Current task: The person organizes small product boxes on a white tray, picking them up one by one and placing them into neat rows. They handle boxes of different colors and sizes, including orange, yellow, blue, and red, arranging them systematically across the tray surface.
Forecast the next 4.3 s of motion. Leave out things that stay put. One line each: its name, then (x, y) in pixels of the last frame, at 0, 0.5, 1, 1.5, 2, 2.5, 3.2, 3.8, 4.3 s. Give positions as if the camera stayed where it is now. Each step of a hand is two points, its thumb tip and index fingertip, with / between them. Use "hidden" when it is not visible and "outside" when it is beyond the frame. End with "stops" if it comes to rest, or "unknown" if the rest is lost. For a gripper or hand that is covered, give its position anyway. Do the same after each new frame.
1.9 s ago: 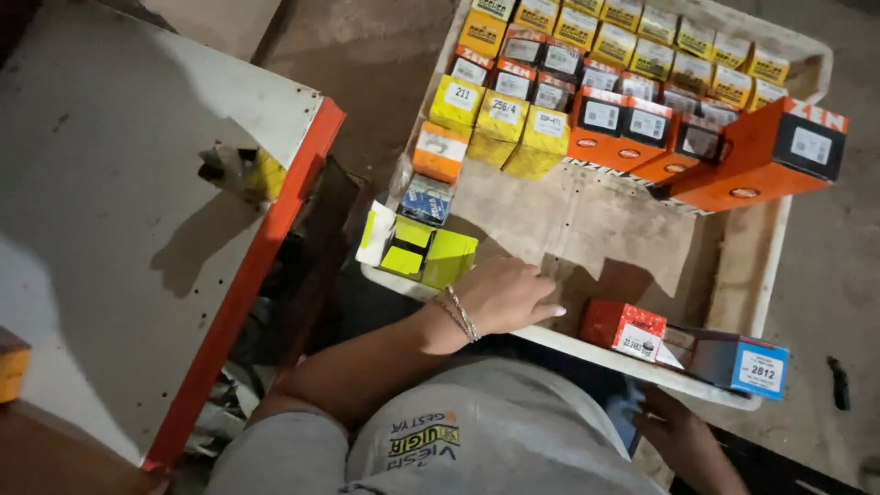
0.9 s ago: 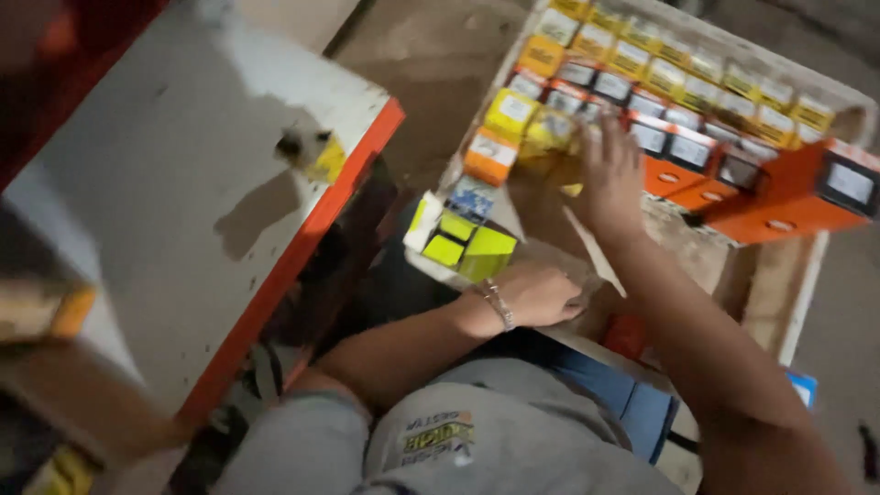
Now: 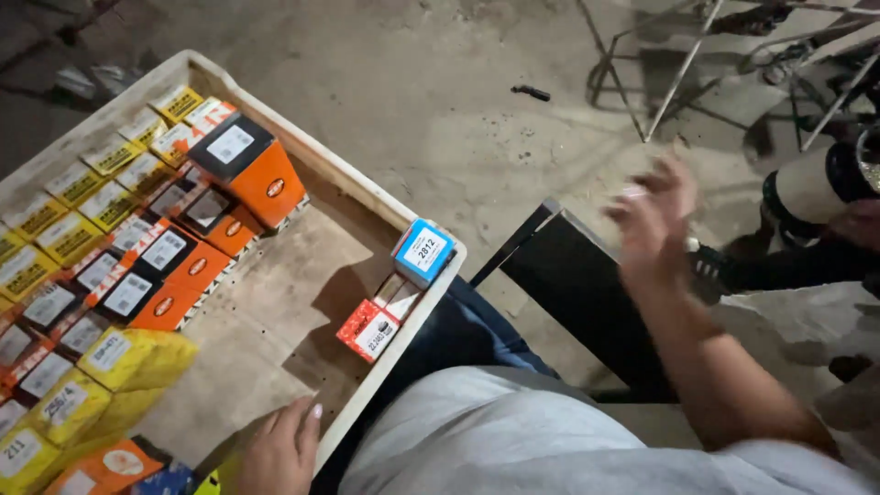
mate cup with metal straw: (825, 186) (692, 206) (557, 226) (422, 246) (352, 356) (328, 436) (293, 471) (324, 445) (331, 444)
left hand: (316, 416)/(306, 398) (303, 412)/(295, 401) (303, 415)/(297, 406) (299, 417)/(294, 414) (303, 414)/(294, 410) (303, 414)/(296, 401) stops

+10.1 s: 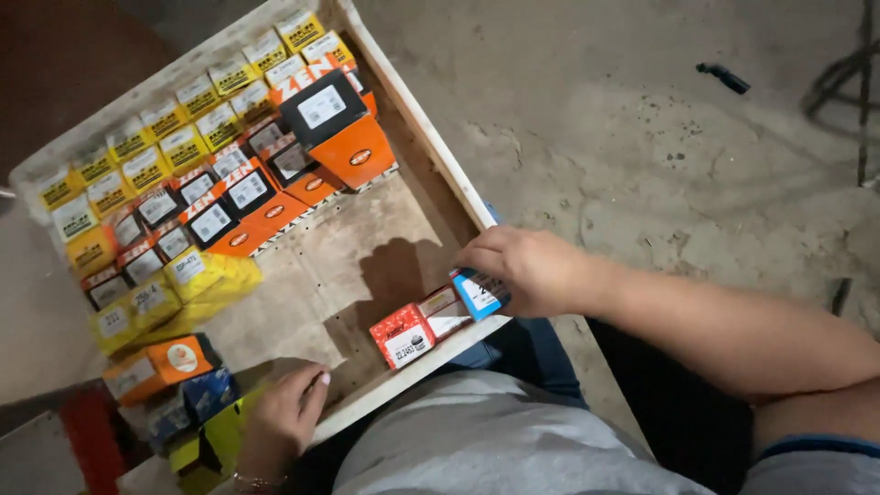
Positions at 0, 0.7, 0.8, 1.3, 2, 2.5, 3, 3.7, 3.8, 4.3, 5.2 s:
blue box labeled 2812: (480, 290) (424, 175) (415, 161) (368, 109) (382, 220) (347, 130) (334, 124) (375, 320) (376, 329) (346, 373) (315, 414)
left hand: (324, 383)/(325, 368) (324, 381)/(327, 373) (325, 381)/(328, 373) (325, 383)/(328, 380) (321, 382)/(321, 378) (321, 384)/(318, 390) stops
right hand: (493, 300)/(457, 265) (474, 181)/(452, 124) (460, 166)/(437, 108) (401, 105)/(359, 55) (450, 207)/(441, 136) (409, 105)/(368, 51) (392, 101)/(352, 47) (498, 266)/(473, 225) (506, 279)/(465, 239) (471, 317)/(434, 258) (236, 251)/(167, 214)

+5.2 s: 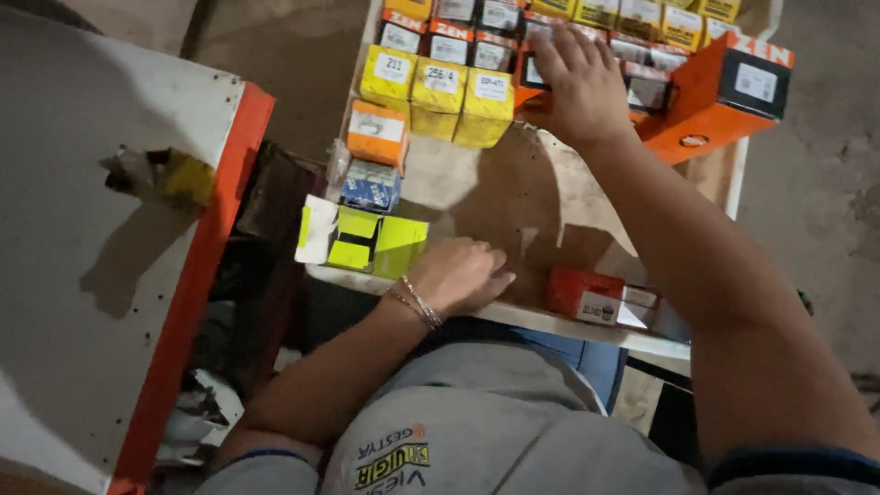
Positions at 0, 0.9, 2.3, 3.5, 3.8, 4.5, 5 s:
red box labeled 22.2463: (586, 297) (567, 287) (560, 240) (425, 137) stops
small red and white box: (638, 308) (638, 308) (638, 308) (638, 308) (638, 308) (615, 301) (605, 296)
right hand: (521, 110)/(534, 34) (570, 311)/(558, 261) (555, 260)/(576, 205) (428, 152)/(436, 136) (439, 197)/(430, 158) (622, 311)/(635, 290) (605, 313)/(620, 287)

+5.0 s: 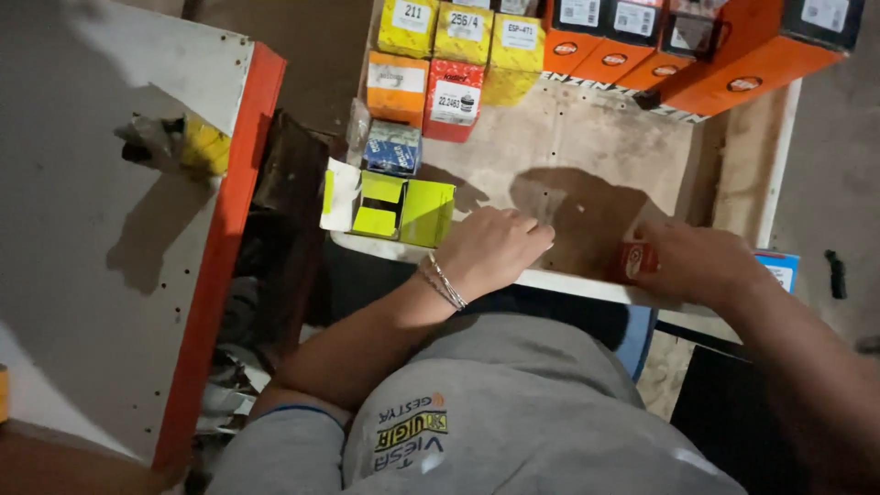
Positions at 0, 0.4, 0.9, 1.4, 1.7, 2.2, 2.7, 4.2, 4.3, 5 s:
small red and white box: (637, 260) (635, 262) (627, 254) (458, 152) (468, 182) (476, 198) (480, 196) (433, 143) stops
worn open yellow box: (181, 144) (181, 144) (181, 144) (181, 144) (181, 144) (181, 144) (181, 144) (181, 144) (157, 131) (158, 49)
left hand: (537, 239)/(527, 247) (541, 238)/(529, 246) (541, 241)/(523, 252) (549, 249)/(519, 251) (547, 252)/(520, 253) (545, 250)/(519, 252) (549, 247)/(524, 247) (526, 218)/(505, 220) (523, 220)/(505, 218) (538, 233)/(539, 212)
right hand: (638, 277)/(653, 250) (629, 271)/(633, 227) (607, 249)/(623, 193) (450, 158)/(478, 119) (456, 177)/(484, 133) (499, 222)/(460, 171) (512, 237)/(458, 169) (213, 183)/(194, 89) (186, 171)/(180, 99) (152, 87)/(169, 71)

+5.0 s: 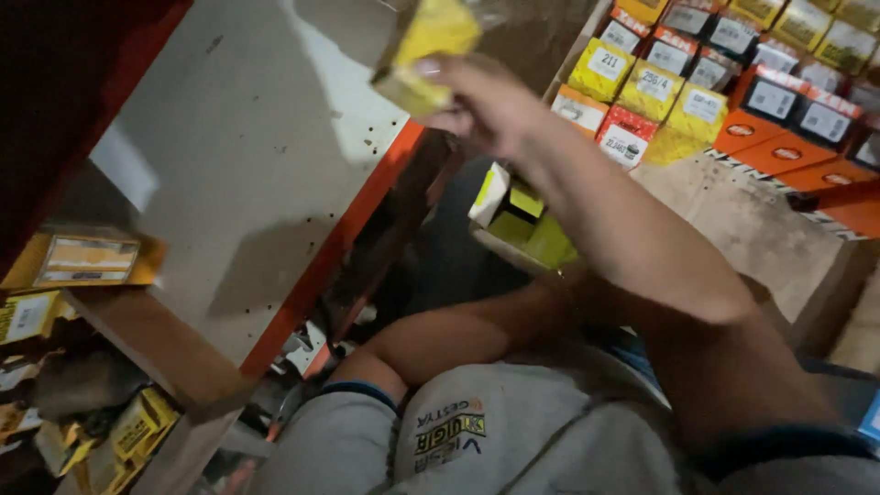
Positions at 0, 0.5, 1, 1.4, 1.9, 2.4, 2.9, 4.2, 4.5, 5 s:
blue box labeled 2812: (846, 406) (846, 406) (846, 406) (846, 406) (846, 406) (846, 406) (846, 406) (825, 340) (781, 208) (774, 214)
worn open yellow box: (429, 52) (761, 227) (758, 193) (708, 194) (658, 179) (666, 174) stops
left hand: (651, 298)/(653, 278) (678, 300)/(646, 296) (665, 302)/(640, 295) (667, 302)/(638, 298) (667, 301)/(640, 295) (665, 302)/(638, 295) (660, 303)/(633, 297) (676, 304)/(650, 296) stops
right hand: (421, 79)/(415, 69) (716, 178)/(662, 160) (670, 235)/(686, 162) (677, 222)/(709, 171) (627, 208)/(666, 161) (628, 193)/(693, 175) (664, 267)/(706, 205) (816, 357)/(879, 319) (762, 232)/(817, 193) (768, 250)/(837, 196)

